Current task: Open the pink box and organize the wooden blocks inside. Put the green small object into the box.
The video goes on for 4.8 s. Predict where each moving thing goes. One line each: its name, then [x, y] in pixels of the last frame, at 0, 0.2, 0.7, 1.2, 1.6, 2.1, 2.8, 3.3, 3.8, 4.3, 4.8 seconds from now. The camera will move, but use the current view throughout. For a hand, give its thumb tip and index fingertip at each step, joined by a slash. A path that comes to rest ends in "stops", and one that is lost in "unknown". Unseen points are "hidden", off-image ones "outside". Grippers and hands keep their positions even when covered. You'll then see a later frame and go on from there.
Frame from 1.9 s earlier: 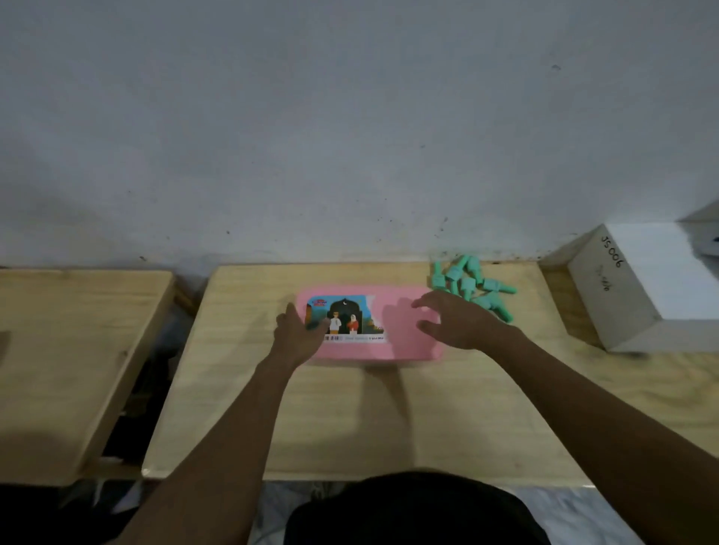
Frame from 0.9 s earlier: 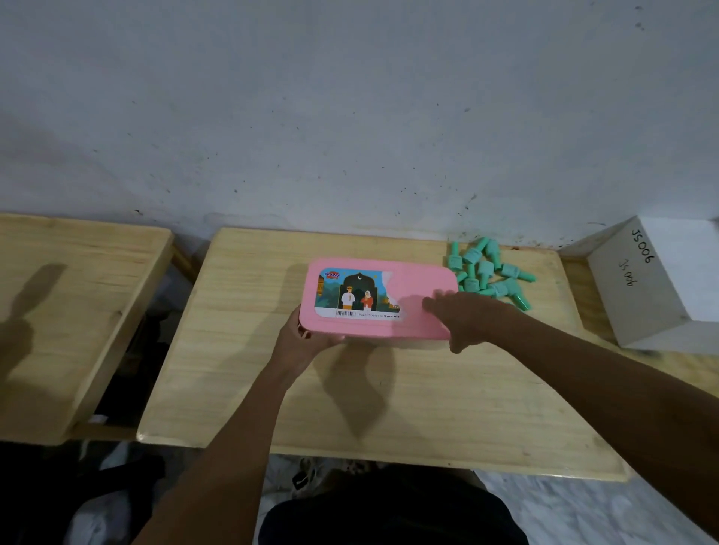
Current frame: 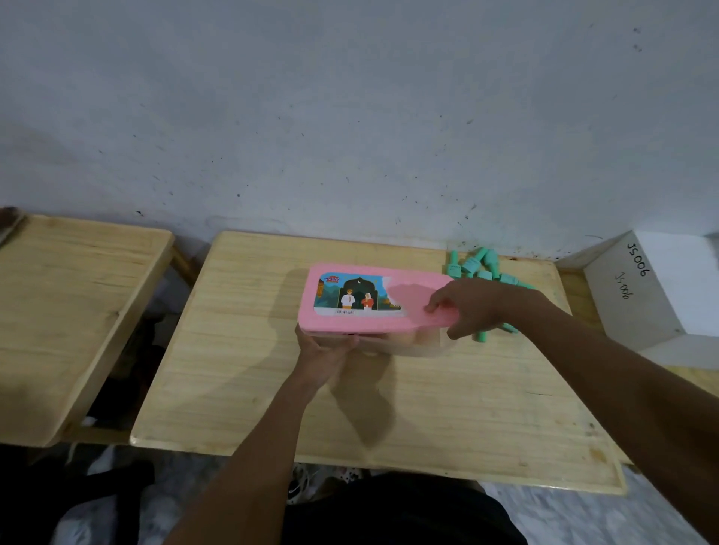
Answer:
pink box lid with picture label: [380, 301] [381, 285] [361, 260] [325, 284] [254, 315] [266, 337] [258, 335] stops
clear plastic box: [379, 339] [380, 324] [383, 328] [383, 328] [372, 317] [375, 308] [380, 303] [381, 304] stops
long wooden block: hidden hidden [403, 293] [403, 293] [403, 293] [403, 293] [399, 289] [391, 300] [374, 319] [375, 317] [362, 312]
left hand: [361, 340]/[318, 314] [357, 342]/[315, 314] [312, 292]/[288, 294] [297, 289]/[301, 277] [211, 307]/[222, 311] [242, 319]/[228, 320] [309, 294]/[309, 287] stops
right hand: [448, 329]/[424, 305] [453, 300]/[431, 285] [425, 278]/[410, 264] [330, 334]/[310, 311] [355, 344]/[352, 324] [364, 344]/[359, 339] [401, 307]/[411, 288] [394, 305]/[406, 309] [393, 312]/[400, 314] [388, 322]/[388, 313] [361, 310]/[358, 306]

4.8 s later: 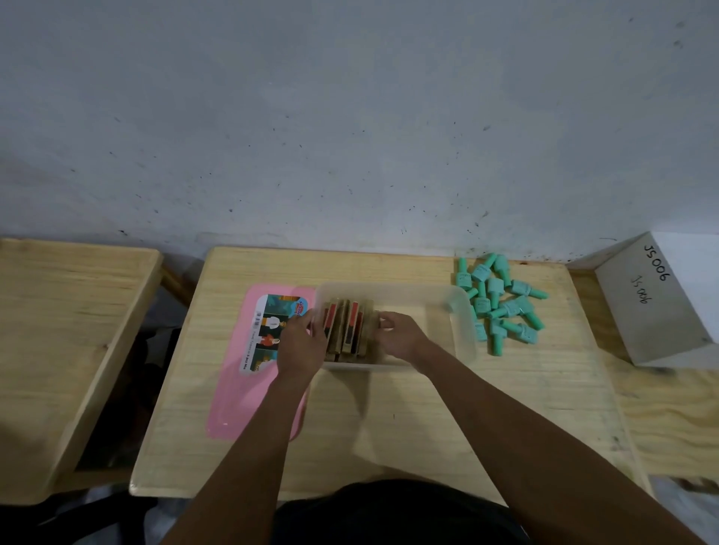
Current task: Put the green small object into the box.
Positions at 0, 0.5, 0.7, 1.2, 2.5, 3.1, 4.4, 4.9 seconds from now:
small green bottle: [521, 331] [521, 331] [521, 331] [521, 331] [539, 330] [468, 285] [446, 306] [448, 303]
small green bottle: [508, 309] [508, 309] [508, 309] [508, 309] [498, 295] [436, 275] [430, 301] [428, 300]
left hand: [318, 318]/[314, 309] [371, 294]/[370, 285] [458, 310]/[461, 310] [501, 314]/[495, 306] [494, 289]/[493, 281] [430, 263]/[438, 254] [436, 299]/[436, 288] [436, 299]/[433, 288]
right hand: [371, 331]/[367, 325] [468, 325]/[462, 316] [521, 345]/[512, 337] [536, 348]/[531, 328] [536, 322]/[535, 324] [471, 285]/[474, 279] [458, 301]/[455, 292] [477, 292]/[474, 281]

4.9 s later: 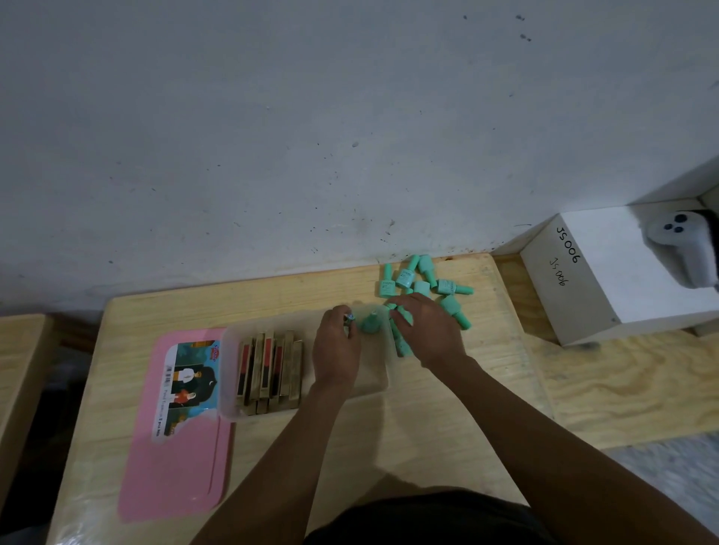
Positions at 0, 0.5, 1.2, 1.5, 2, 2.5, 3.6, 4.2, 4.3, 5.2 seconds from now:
small green bottle: hidden [429, 339] [453, 333] [455, 325] [444, 317] [380, 336] [371, 331] stops
small green bottle: [401, 343] [401, 343] [414, 339] [419, 337] [408, 324] [354, 338] [354, 334] [353, 328] [353, 329] hidden
left hand: [354, 321]/[350, 309] [391, 326]/[386, 317] [415, 318]/[411, 315] [407, 325]/[410, 316] [409, 321]/[408, 310] [355, 336]/[351, 325] [358, 337]/[355, 325] [354, 333]/[352, 320] [354, 333]/[352, 320] [391, 270]/[383, 288]
right hand: [394, 308]/[392, 295] [430, 351]/[438, 334] [463, 327]/[466, 325] [470, 317]/[469, 317] [461, 308]/[457, 310] [384, 334]/[391, 333] [376, 330]/[381, 322] [393, 328]/[397, 316] [409, 329]/[412, 319] [459, 289]/[459, 285]

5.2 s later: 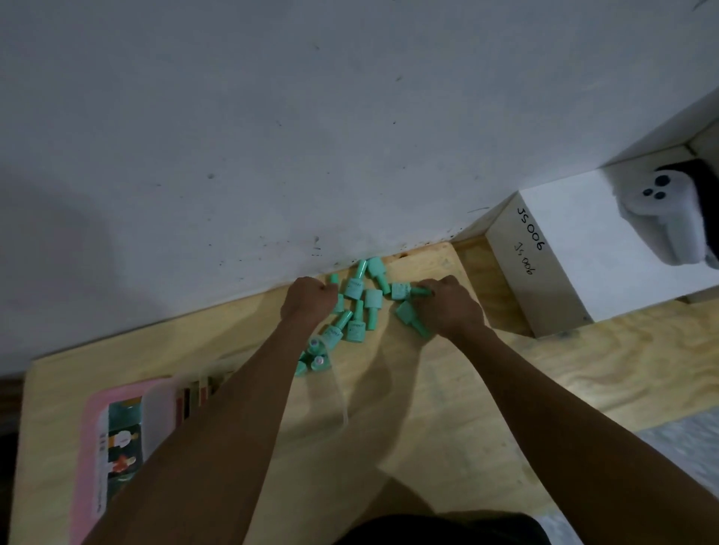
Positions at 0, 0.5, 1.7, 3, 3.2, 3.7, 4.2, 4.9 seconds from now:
small green bottle: [336, 293] [334, 288] [288, 380] [299, 373] stops
small green bottle: [407, 291] [418, 288] [316, 372] [317, 380] stops
small green bottle: [411, 318] [411, 318] [411, 318] [411, 318] [411, 318] [411, 318] [413, 318] [357, 372]
small green bottle: [336, 329] [336, 329] [336, 329] [336, 329] [336, 329] [341, 320] [345, 311] [286, 347]
left hand: [334, 283]/[329, 304] [345, 290]/[336, 296] [282, 384]/[275, 374] [302, 387]/[294, 373] [301, 381]/[289, 365] [344, 313]/[336, 303] [344, 313]/[337, 305] [287, 328]/[282, 333]
right hand: [415, 292]/[417, 284] [420, 283]/[423, 280] [322, 382]/[320, 362] [325, 380]/[328, 358] [373, 365]/[375, 348] [430, 341]/[437, 322] [423, 327]/[424, 319] [373, 354]/[370, 360]

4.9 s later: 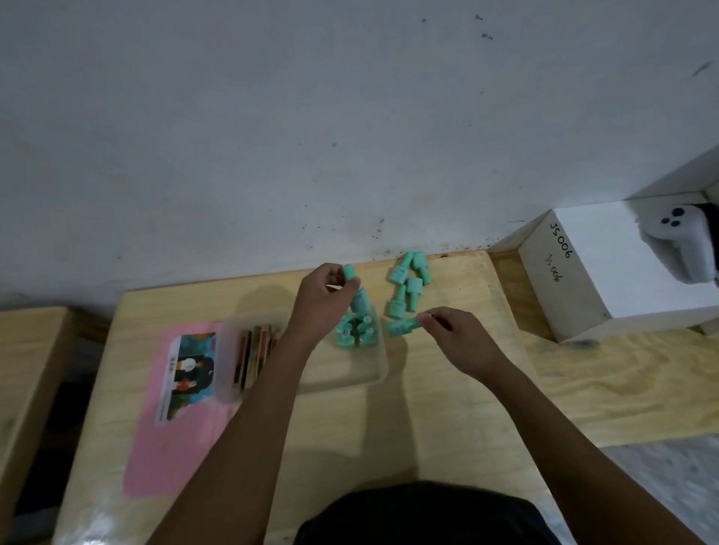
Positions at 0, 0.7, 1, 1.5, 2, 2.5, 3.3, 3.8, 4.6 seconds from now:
small green bottle: [404, 326] [366, 344] stops
small green bottle: [355, 289] [339, 353] [340, 348] [347, 347] stops
small green bottle: [401, 270] [401, 270] [401, 270] [401, 270] [401, 270] [401, 270] [402, 268] [391, 259] [330, 334]
small green bottle: [413, 291] [413, 291] [413, 291] [413, 291] [413, 291] [413, 291] [418, 289] [433, 291] [383, 347]
left hand: [356, 277]/[353, 277] [343, 355]/[335, 353] [346, 356]/[341, 354] [353, 352]/[351, 348] [358, 352]/[346, 343] [404, 278]/[399, 272] [405, 277]/[395, 272] [396, 270]/[390, 260] [331, 328]/[332, 321]
right hand: [420, 312]/[415, 321] [366, 347]/[374, 340] [365, 345]/[375, 336] [368, 346]/[372, 333] [411, 343]/[413, 333] [441, 322]/[438, 321] [415, 298]/[425, 293] [448, 292]/[446, 287] [404, 326]/[401, 349]

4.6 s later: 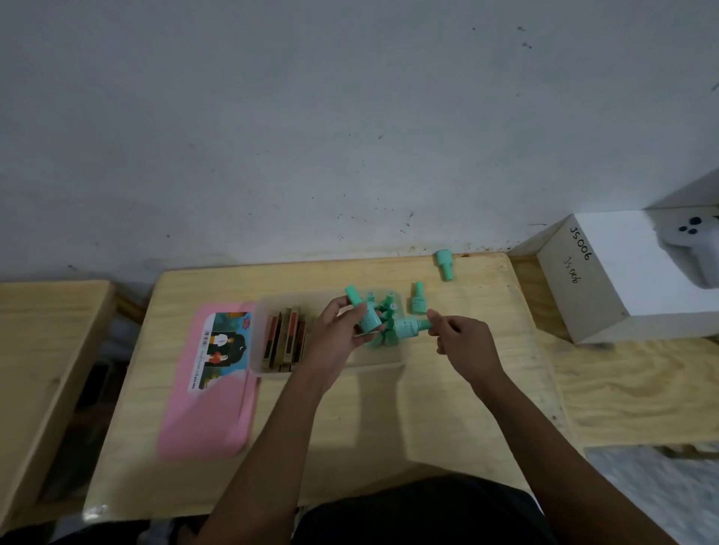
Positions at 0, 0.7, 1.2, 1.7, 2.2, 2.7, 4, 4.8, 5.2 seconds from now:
small green bottle: [363, 311] [362, 335] [371, 339] [375, 343] [378, 345] hidden hidden hidden hidden
small green bottle: [411, 327] [393, 339] [390, 342] [392, 343] [392, 341] hidden hidden hidden hidden
small green bottle: [419, 299] [419, 299] [419, 299] [419, 299] [419, 299] [419, 299] [436, 269] [381, 308] [369, 338]
small green bottle: [445, 263] [445, 263] [445, 263] [445, 263] [445, 263] [445, 263] [449, 265] [426, 333] [396, 346]
left hand: [364, 305]/[364, 301] [367, 337]/[364, 335] [378, 344]/[378, 339] [380, 347]/[382, 346] [384, 352]/[382, 342] [418, 304]/[412, 296] [438, 260]/[430, 271] [381, 296]/[376, 306] [374, 327]/[364, 331]
right hand: [432, 308]/[427, 331] [395, 342]/[403, 343] [393, 339]/[400, 335] [393, 341]/[397, 332] [394, 342]/[397, 331] [459, 312]/[458, 312] [465, 266]/[459, 272] [443, 325]/[438, 330] [397, 342]/[403, 347]

